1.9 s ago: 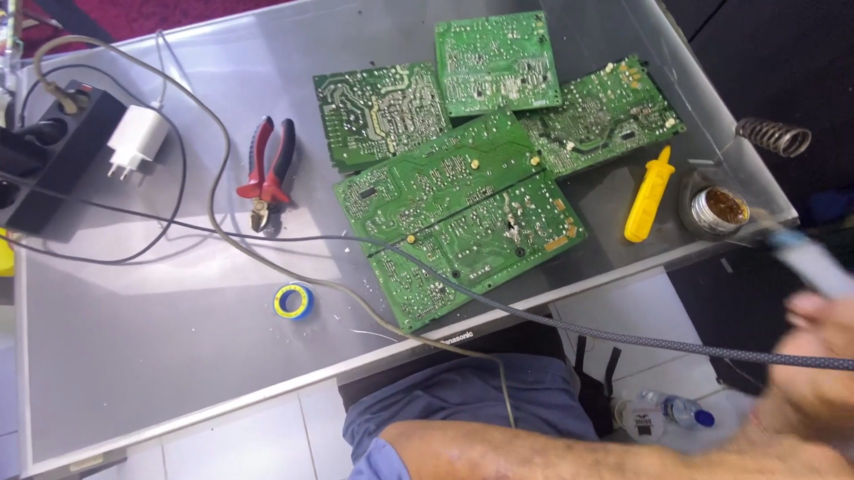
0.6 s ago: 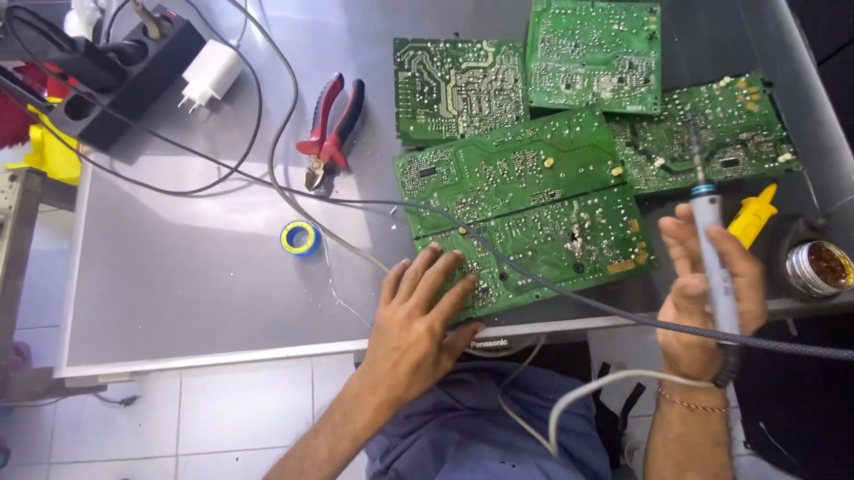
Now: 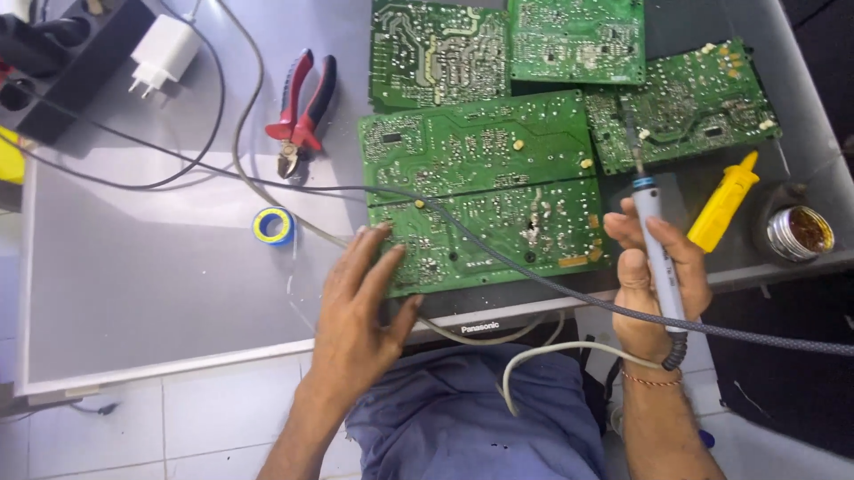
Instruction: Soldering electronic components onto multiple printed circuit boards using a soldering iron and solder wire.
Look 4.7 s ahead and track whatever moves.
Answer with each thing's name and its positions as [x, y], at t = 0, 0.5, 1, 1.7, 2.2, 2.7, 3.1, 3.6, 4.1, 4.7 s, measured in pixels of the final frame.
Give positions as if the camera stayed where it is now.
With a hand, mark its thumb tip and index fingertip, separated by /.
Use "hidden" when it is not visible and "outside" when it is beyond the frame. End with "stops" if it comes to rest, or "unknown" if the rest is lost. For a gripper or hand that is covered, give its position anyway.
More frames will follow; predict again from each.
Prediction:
grey soldering iron: [653, 229] [728, 250] [705, 248] [689, 240] [696, 244] [691, 241] [690, 232] [694, 230] [724, 232] [714, 227]
blue and yellow solder wire spool: [274, 225] [274, 225] [274, 225] [274, 225] [274, 225] [278, 254] [278, 308] [343, 345] [523, 342] [529, 297]
left hand: [417, 297]/[401, 248] [430, 298]/[396, 246] [460, 281]/[452, 255] [237, 298]/[225, 272] [281, 251]/[244, 208] [296, 264]/[282, 217] [301, 329]/[258, 265] [357, 374]/[347, 312] [562, 342]/[517, 329] [568, 296]/[521, 291]
right hand: [629, 252]/[648, 225] [763, 268]/[740, 249] [688, 251]/[692, 230] [699, 237]/[699, 245] [699, 236]/[690, 235] [697, 233]/[688, 232] [705, 224]/[693, 222] [711, 224]/[697, 221] [739, 246]/[716, 208] [675, 248]/[697, 205]

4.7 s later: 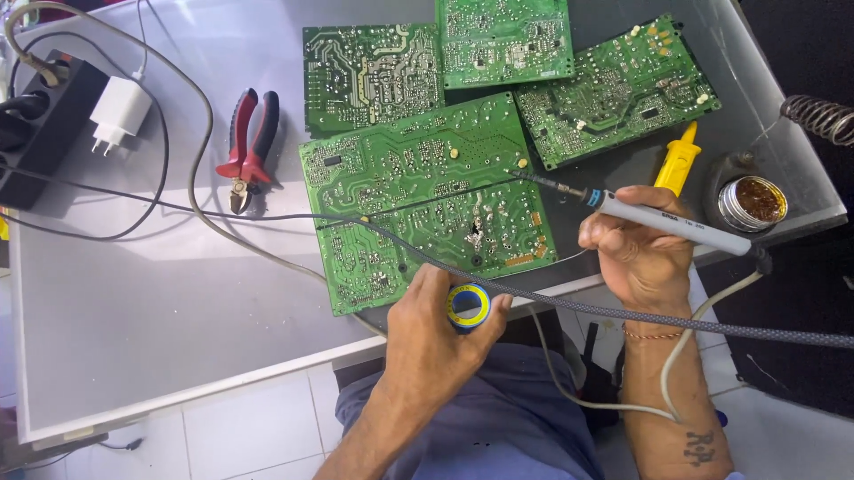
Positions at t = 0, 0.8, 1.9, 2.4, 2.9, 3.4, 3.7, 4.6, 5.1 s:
grey soldering iron: [640, 215] [643, 215] [645, 213] [654, 212] [686, 220] [699, 227] [698, 235] [688, 236] [685, 235]
blue and yellow solder wire spool: [467, 305] [459, 293] [495, 272] [507, 270] [450, 267] [447, 255] [444, 258] [446, 271] [447, 269]
left hand: [505, 299]/[461, 300] [509, 283]/[476, 271] [528, 274]/[488, 270] [528, 255]/[516, 235] [468, 246]/[463, 255] [464, 232]/[456, 247] [461, 236]/[453, 250] [467, 249]/[457, 260] [468, 247]/[459, 258]
right hand: [607, 240]/[622, 195] [603, 240]/[626, 199] [604, 232]/[627, 194] [609, 224]/[635, 185] [675, 230]/[664, 197] [678, 214]/[672, 227] [674, 222]/[669, 231] [663, 222]/[664, 233] [658, 220]/[659, 229]

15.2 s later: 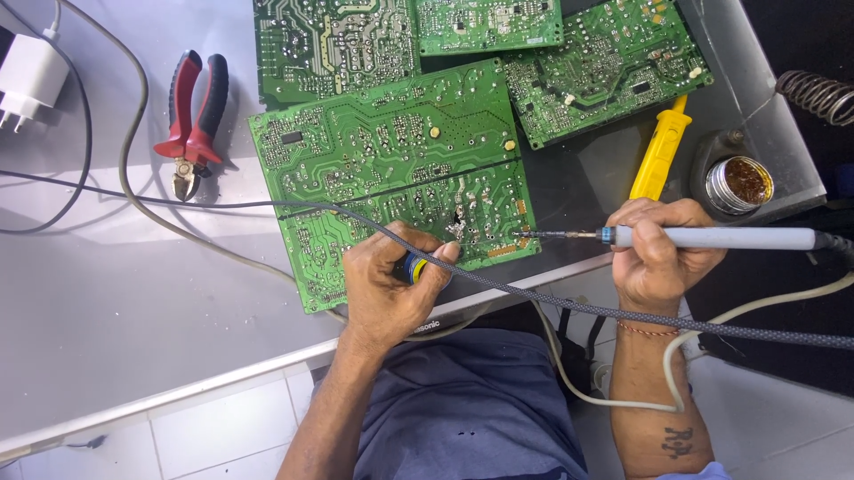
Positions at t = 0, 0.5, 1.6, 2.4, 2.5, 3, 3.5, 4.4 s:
grey soldering iron: [669, 236] [667, 236] [673, 241] [668, 240] [668, 240] [667, 239] [653, 245] [638, 245]
blue and yellow solder wire spool: [420, 269] [420, 269] [419, 268] [421, 268] [421, 268] [418, 268] [402, 272] [391, 275]
left hand: [454, 244]/[441, 257] [453, 244]/[440, 257] [453, 245]/[440, 258] [452, 244]/[439, 257] [453, 245]/[440, 258] [449, 244]/[440, 258] [431, 245]/[419, 265] [420, 247]/[404, 270]
right hand: [643, 225]/[642, 231] [640, 224]/[640, 228] [650, 225]/[650, 232] [639, 228]/[640, 230] [642, 226]/[641, 230] [639, 227]/[641, 228] [629, 233]/[630, 239] [611, 231]/[616, 236]

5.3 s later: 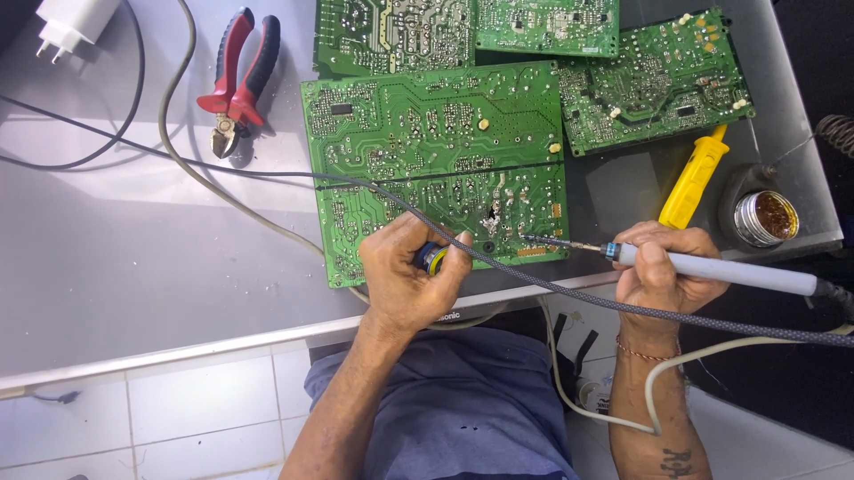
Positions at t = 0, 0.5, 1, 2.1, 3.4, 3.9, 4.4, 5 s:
right hand: [645, 243]/[649, 249] [644, 244]/[649, 251] [646, 245]/[650, 250] [644, 246]/[648, 252] [641, 238]/[646, 246] [627, 248]/[636, 246] [631, 251]/[638, 249] [645, 241]/[649, 246]

